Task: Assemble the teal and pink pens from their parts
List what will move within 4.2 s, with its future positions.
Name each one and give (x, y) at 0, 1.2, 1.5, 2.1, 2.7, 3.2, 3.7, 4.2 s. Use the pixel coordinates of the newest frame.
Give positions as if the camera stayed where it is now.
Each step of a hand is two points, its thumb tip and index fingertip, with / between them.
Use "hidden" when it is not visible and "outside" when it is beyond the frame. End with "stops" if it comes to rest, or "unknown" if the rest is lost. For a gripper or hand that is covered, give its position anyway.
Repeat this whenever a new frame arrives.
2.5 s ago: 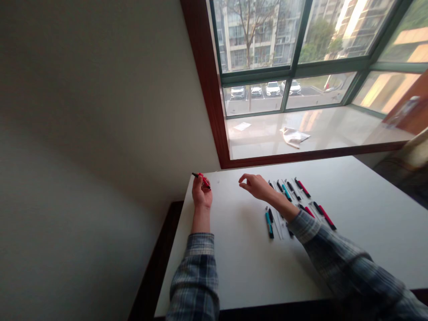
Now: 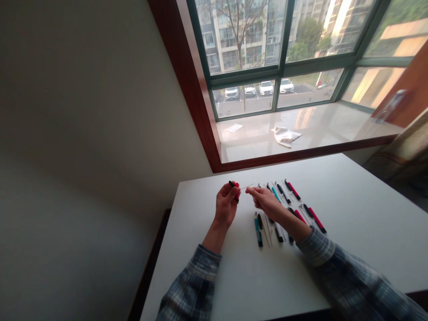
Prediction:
black pen grip section: (232, 184) (228, 187) (230, 189) (238, 188) (242, 191) (244, 192) (248, 193) (266, 172)
thin ink refill: (243, 190) (229, 180) (234, 185) (246, 182) (250, 186) (252, 186) (254, 188) (249, 183)
left hand: (239, 188)/(236, 184) (233, 190)/(231, 187) (235, 193)/(234, 190) (243, 192)/(240, 187) (247, 195)/(245, 190) (248, 195)/(247, 191) (251, 196)/(250, 192) (245, 192)/(241, 185)
right hand: (247, 189)/(247, 195) (256, 188)/(252, 184) (256, 181)/(254, 178) (256, 183)/(254, 179) (261, 179)/(260, 172) (259, 182)/(258, 175) (248, 196)/(247, 190) (267, 174)/(264, 169)

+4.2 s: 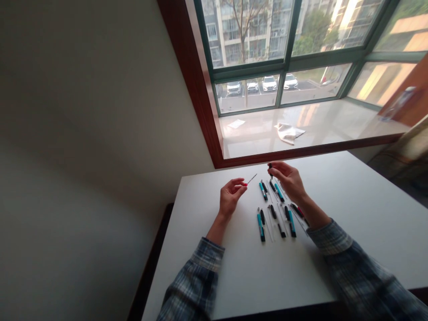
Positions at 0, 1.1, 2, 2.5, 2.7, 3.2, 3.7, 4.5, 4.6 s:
black pen grip section: (270, 167) (255, 182) (253, 188) (253, 188) (253, 188) (253, 189) (256, 188) (253, 191) (252, 191)
left hand: (248, 187)/(244, 180) (247, 187)/(245, 181) (249, 191)/(250, 185) (250, 191)/(251, 185) (250, 191)/(250, 182) (251, 193)/(252, 190) stops
right hand: (271, 169)/(268, 164) (261, 182)/(256, 177) (257, 188)/(258, 188) (255, 189)/(258, 189) (256, 187)/(260, 189) (254, 189)/(259, 189) (255, 190)/(257, 186) (255, 191)/(258, 192) (255, 190)/(259, 193)

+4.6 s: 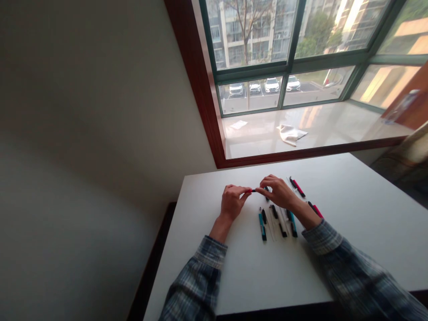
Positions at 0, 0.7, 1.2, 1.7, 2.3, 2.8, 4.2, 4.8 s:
pink pen barrel: (247, 192) (243, 180) (234, 183) (223, 186) stops
black pen grip section: (254, 190) (255, 184) (238, 195) (225, 199) stops
black pen grip section: hidden hidden hidden (266, 187) (266, 187) (253, 187) (249, 188) (249, 190)
left hand: (252, 193)/(253, 190) (229, 178)/(224, 173) (237, 183)/(232, 180) (223, 188)/(224, 187) (228, 185)/(230, 182) (251, 188)/(248, 183) (251, 191)/(253, 188) (253, 193)/(255, 189)
right hand: (256, 190)/(260, 193) (255, 184)/(257, 187) (248, 193)/(253, 196) (270, 190)/(262, 182) (269, 191)/(259, 183) (255, 192)/(249, 181) (257, 188)/(256, 186) (256, 188)/(261, 193)

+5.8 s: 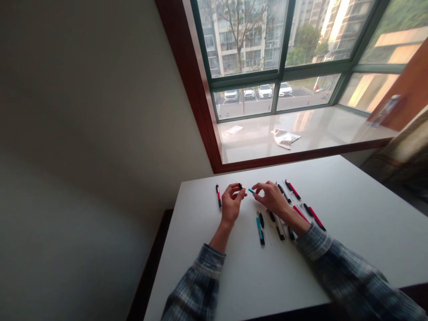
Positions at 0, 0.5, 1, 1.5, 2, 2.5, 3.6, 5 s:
teal pen barrel: (253, 193) (249, 196) (245, 196) (246, 197) (254, 201) (254, 201) (242, 197) (244, 199)
black pen grip section: (240, 186) (240, 187) (241, 187) (243, 187) (254, 193) (253, 192) (241, 187) (243, 189)
left hand: (246, 189)/(242, 185) (248, 191)/(244, 186) (245, 190)/(243, 185) (247, 191)/(244, 186) (258, 198)/(257, 192) (258, 198)/(256, 192) (245, 190)/(243, 185) (248, 192)/(245, 186)
right hand: (254, 194)/(251, 189) (262, 183)/(262, 182) (269, 195)/(267, 193) (269, 193)/(268, 193) (258, 190)/(257, 186) (257, 191)/(256, 188) (263, 171)/(260, 172) (266, 187)/(265, 189)

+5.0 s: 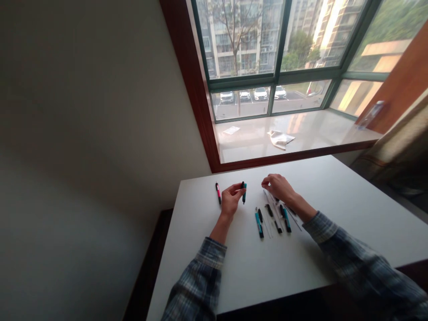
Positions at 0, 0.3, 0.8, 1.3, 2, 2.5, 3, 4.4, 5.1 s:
thin ink refill: (266, 195) (265, 196) (259, 191) (251, 174) (245, 179) (241, 179) (242, 179) (249, 181) (252, 183)
right hand: (264, 184)/(263, 186) (263, 190)/(262, 192) (265, 192)/(267, 195) (254, 180)/(252, 176) (254, 191)/(255, 192) (255, 198)/(255, 199) (256, 194)/(255, 195) (252, 174)/(252, 171) (247, 190)/(246, 186)

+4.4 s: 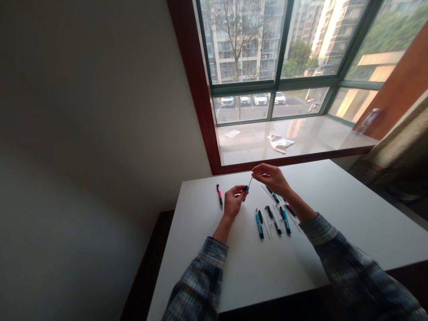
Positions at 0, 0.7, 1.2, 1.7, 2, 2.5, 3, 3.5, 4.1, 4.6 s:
black pen grip section: (245, 188) (248, 187) (268, 166) (267, 178) (263, 180) (257, 186) (256, 190) stops
left hand: (249, 190)/(247, 187) (253, 191)/(250, 187) (245, 188)/(244, 185) (246, 193)/(247, 189) (247, 194)/(249, 191) (248, 193)/(249, 190) (249, 194)/(253, 192) stops
right hand: (253, 175)/(253, 172) (248, 190)/(247, 186) (270, 168)/(264, 166) (269, 178)/(268, 176) (268, 178)/(264, 175) (262, 184)/(259, 182) (260, 188)/(264, 194) (261, 189)/(261, 190) (260, 190)/(261, 192) (260, 189)/(263, 194)

